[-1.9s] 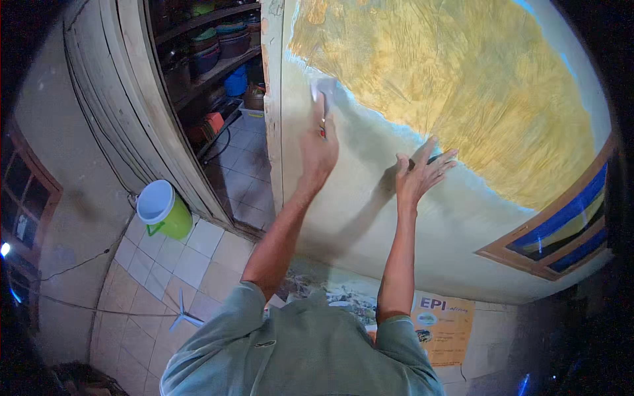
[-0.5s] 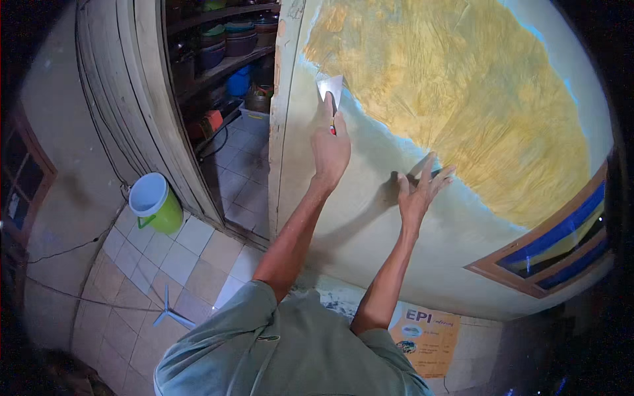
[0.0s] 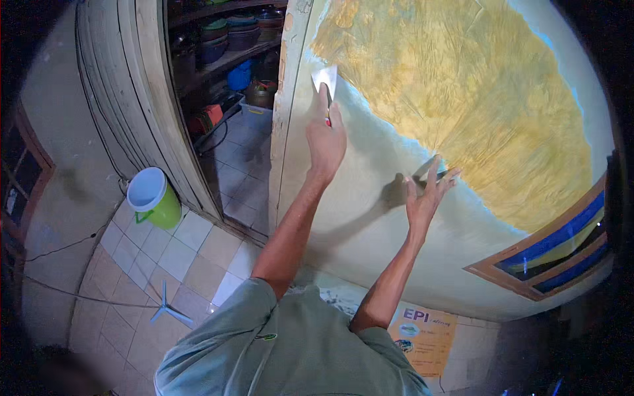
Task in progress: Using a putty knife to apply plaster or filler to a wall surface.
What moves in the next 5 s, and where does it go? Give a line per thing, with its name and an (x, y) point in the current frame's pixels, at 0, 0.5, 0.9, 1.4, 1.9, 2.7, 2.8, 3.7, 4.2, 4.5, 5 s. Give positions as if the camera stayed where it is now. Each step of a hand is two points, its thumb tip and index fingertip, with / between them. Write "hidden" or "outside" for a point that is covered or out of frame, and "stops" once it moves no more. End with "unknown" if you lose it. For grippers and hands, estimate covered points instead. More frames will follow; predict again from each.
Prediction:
metal putty knife with red and black handle: (326, 91) (323, 94) (313, 88) (348, 123) (347, 116) (325, 89) (345, 109) (343, 98) (341, 98) (332, 88) (342, 100)
left hand: (334, 110)/(321, 89) (331, 113)/(316, 89) (323, 105)/(309, 82) (355, 143)/(344, 116) (353, 131)/(341, 104) (338, 106)/(323, 86) (350, 122)/(337, 101) (349, 110)/(334, 89) (343, 110)/(331, 89) (336, 104)/(327, 84) (346, 112)/(337, 90)

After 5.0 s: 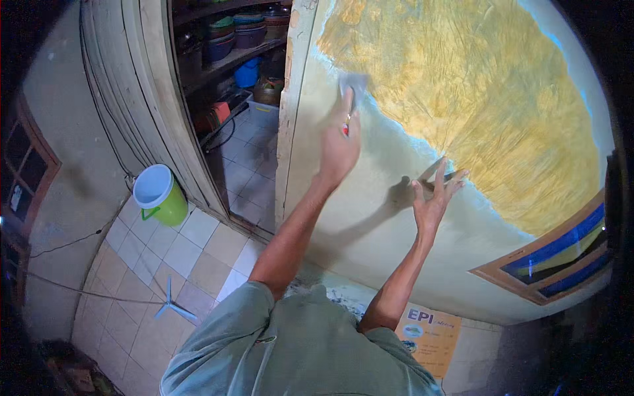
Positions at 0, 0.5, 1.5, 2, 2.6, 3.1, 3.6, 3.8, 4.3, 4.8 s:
metal putty knife with red and black handle: (351, 99) (351, 100) (333, 73) (330, 61) (358, 98) (370, 120) (372, 126) (335, 78) (324, 74) (320, 74)
left hand: (355, 112)/(346, 89) (354, 114)/(346, 92) (347, 93)/(332, 74) (339, 79)/(328, 63) (357, 107)/(345, 90) (369, 132)/(360, 107) (371, 142)/(364, 118) (346, 99)/(333, 79) (337, 96)/(324, 76) (329, 90)/(317, 71)

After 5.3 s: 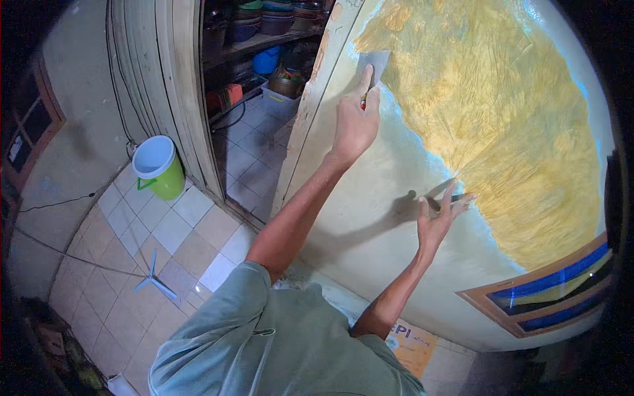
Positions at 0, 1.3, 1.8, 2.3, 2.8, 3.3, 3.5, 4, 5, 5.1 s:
metal putty knife with red and black handle: (371, 75) (383, 97) (372, 83) (359, 65) (362, 84) (366, 92) (356, 70) (354, 69) (355, 78) (361, 107)
left hand: (376, 95)/(366, 73) (386, 111)/(375, 87) (377, 97)/(366, 76) (366, 85)/(355, 66) (368, 99)/(358, 79) (371, 104)/(361, 82) (367, 88)/(356, 68) (363, 89)/(352, 68) (360, 98)/(349, 73) (364, 123)/(357, 98)

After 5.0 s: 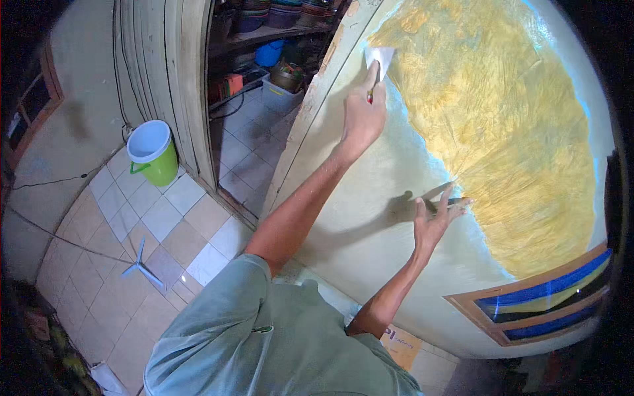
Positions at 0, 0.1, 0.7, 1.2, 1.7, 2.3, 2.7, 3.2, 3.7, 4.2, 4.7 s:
metal putty knife with red and black handle: (377, 71) (380, 100) (405, 143) (404, 147) (405, 149) (415, 148) (431, 123) (392, 90) (412, 88) (420, 109) (440, 131)
left hand: (380, 91)/(371, 65) (382, 115)/(376, 90) (401, 158)/(399, 131) (399, 160)/(400, 134) (400, 163)/(399, 137) (413, 166)/(414, 139) (428, 141)/(427, 112) (399, 115)/(397, 83) (409, 116)/(412, 76) (391, 137)/(397, 95) (375, 122)/(377, 53)
right hand: (419, 202)/(451, 183) (416, 203)/(451, 185) (418, 200)/(450, 183) (417, 199)/(450, 182) (421, 198)/(453, 181) (429, 208)/(460, 189) (439, 198)/(469, 183) (411, 160)/(419, 152) (410, 105)/(395, 128) (418, 118)/(402, 130) (425, 151)/(440, 112)

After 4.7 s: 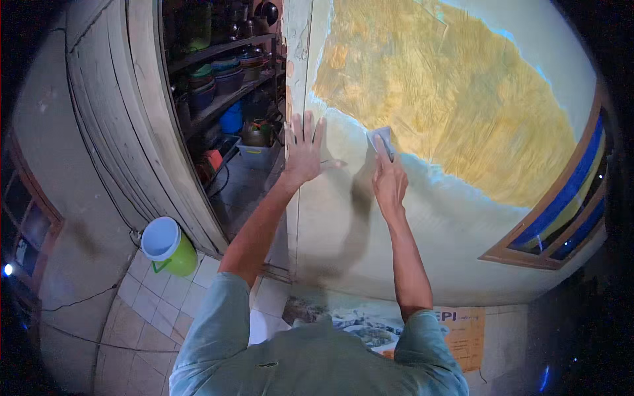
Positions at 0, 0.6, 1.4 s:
metal putty knife with red and black handle: (384, 149) (372, 138) (375, 139)
left hand: (341, 163)/(321, 118) (337, 167)/(320, 120) (335, 142)/(298, 105)
right hand: (382, 167)/(378, 138) (373, 157)/(365, 130) (374, 159)/(367, 130)

